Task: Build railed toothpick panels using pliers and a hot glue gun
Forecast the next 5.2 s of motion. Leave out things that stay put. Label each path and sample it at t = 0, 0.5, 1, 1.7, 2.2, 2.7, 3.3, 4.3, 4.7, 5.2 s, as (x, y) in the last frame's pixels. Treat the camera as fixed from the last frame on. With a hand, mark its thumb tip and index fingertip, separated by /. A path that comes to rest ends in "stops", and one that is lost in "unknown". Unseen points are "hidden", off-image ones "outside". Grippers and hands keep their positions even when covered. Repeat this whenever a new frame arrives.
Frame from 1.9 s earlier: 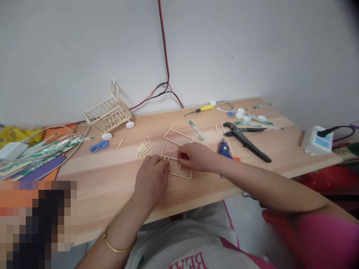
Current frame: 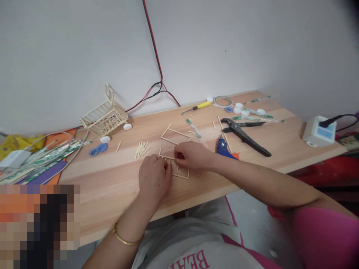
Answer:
blue hot glue gun: (224, 148) (225, 152) (227, 156) (191, 153) (190, 154) (191, 154) (207, 153) (233, 151) (238, 156) (238, 156)
right hand: (178, 159)/(178, 160) (192, 155)/(191, 151) (237, 164)/(231, 155) (186, 158)/(192, 166) (184, 157)/(181, 159) (184, 158)/(184, 162) (199, 159)/(197, 162) (229, 160)/(227, 147) (180, 163)/(176, 163) (177, 163)/(173, 163)

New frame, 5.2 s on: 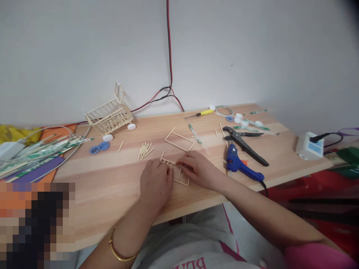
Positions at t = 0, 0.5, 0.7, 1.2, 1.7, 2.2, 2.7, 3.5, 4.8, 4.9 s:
left hand: (170, 168)/(169, 173) (170, 169)/(168, 173) (169, 167)/(168, 172) (165, 169)/(165, 171) (159, 176)/(161, 167) (161, 174)/(163, 162) (160, 173)/(162, 161) (177, 170)/(174, 176) (148, 154)/(149, 156) (150, 153)/(151, 155)
right hand: (182, 166)/(177, 167) (183, 167)/(177, 166) (183, 167)/(177, 165) (183, 166)/(179, 166) (174, 182)/(176, 164) (173, 180)/(173, 166) (181, 182)/(180, 162) (227, 192)/(222, 181) (216, 187)/(211, 180) (217, 188)/(212, 181)

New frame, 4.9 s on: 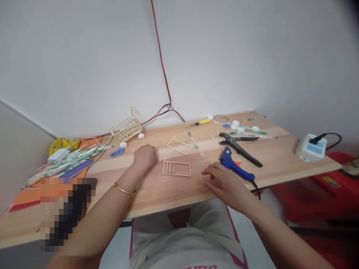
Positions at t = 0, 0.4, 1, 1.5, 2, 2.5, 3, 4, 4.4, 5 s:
black cutting pliers: (238, 146) (238, 146) (238, 146) (238, 146) (238, 146) (238, 146) (238, 146) (253, 157) (270, 168) (228, 183)
short wooden stick: hidden (174, 164) (178, 181) (177, 169) (177, 168) (177, 168) (179, 186) (179, 188) (216, 182) (183, 189)
left hand: (154, 155)/(155, 157) (175, 160)/(173, 160) (176, 174)/(178, 174) (174, 181)/(177, 183) (176, 184)/(178, 181) (174, 181)/(178, 176) (184, 188)/(185, 185) (181, 187)/(180, 187) (222, 188)/(219, 192) (184, 184)/(182, 184)
right hand: (205, 181)/(202, 175) (196, 175)/(193, 174) (182, 182)/(178, 185) (178, 170)/(179, 172) (178, 168)/(178, 172) (179, 168)/(177, 171) (183, 191)/(183, 192) unknown

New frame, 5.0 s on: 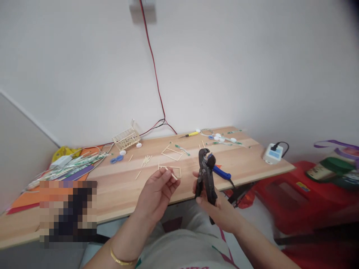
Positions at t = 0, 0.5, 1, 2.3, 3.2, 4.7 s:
black cutting pliers: (206, 176) (192, 186) (189, 187) (189, 185) (227, 150) (221, 152)
short wooden stick: (172, 174) (174, 179) (173, 180) (171, 183) (171, 179) hidden
left hand: (172, 170)/(171, 172) (173, 180)/(168, 185) (172, 182)/(167, 184) (174, 182)/(169, 185) (174, 179)/(174, 178) (168, 185)/(172, 182)
right hand: (197, 195)/(194, 178) (194, 198)/(191, 181) (192, 201)/(189, 183) (191, 197)/(200, 194) (222, 158)/(230, 149) (172, 170)/(169, 173)

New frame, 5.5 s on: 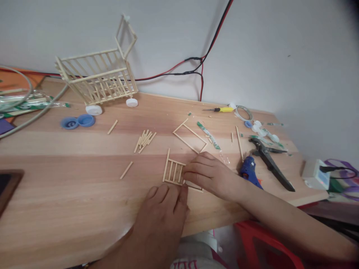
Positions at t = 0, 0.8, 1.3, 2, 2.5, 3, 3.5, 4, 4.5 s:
railed wooden stick panel: (182, 175) (183, 175) (183, 175) (183, 175) (182, 175) (183, 175) (182, 175) (184, 176) (188, 184)
left hand: (182, 205)/(187, 187) (184, 206)/(188, 190) (183, 206)/(188, 191) (183, 207)/(188, 190) (183, 207)/(187, 190) (182, 207)/(187, 190) (183, 206)/(187, 194) (181, 204)/(187, 195) (168, 193)/(171, 183)
right hand: (191, 180)/(183, 180) (192, 173)/(186, 171) (193, 171)/(186, 170) (194, 174)/(186, 171) (195, 171)/(188, 169) (197, 176)/(186, 174) (196, 176)/(185, 173) (206, 170)/(198, 165) (203, 175)/(206, 179)

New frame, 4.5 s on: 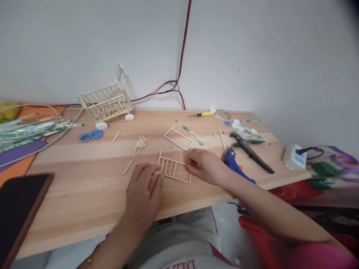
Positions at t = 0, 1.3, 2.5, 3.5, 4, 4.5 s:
railed wooden stick panel: (174, 170) (214, 190) (223, 193) (209, 189) (213, 199) (211, 195)
short wooden stick: (174, 170) (201, 180) (212, 177) (196, 180) (201, 190) (200, 187)
left hand: (159, 175)/(161, 169) (215, 213)/(198, 206) (216, 268)/(205, 249) (215, 213)/(203, 216) (214, 222)/(205, 230) (221, 229)/(210, 217)
right hand: (189, 165)/(191, 167) (252, 191)/(239, 178) (277, 184)/(255, 170) (244, 198)/(230, 182) (238, 212)/(222, 202) (231, 203)/(217, 196)

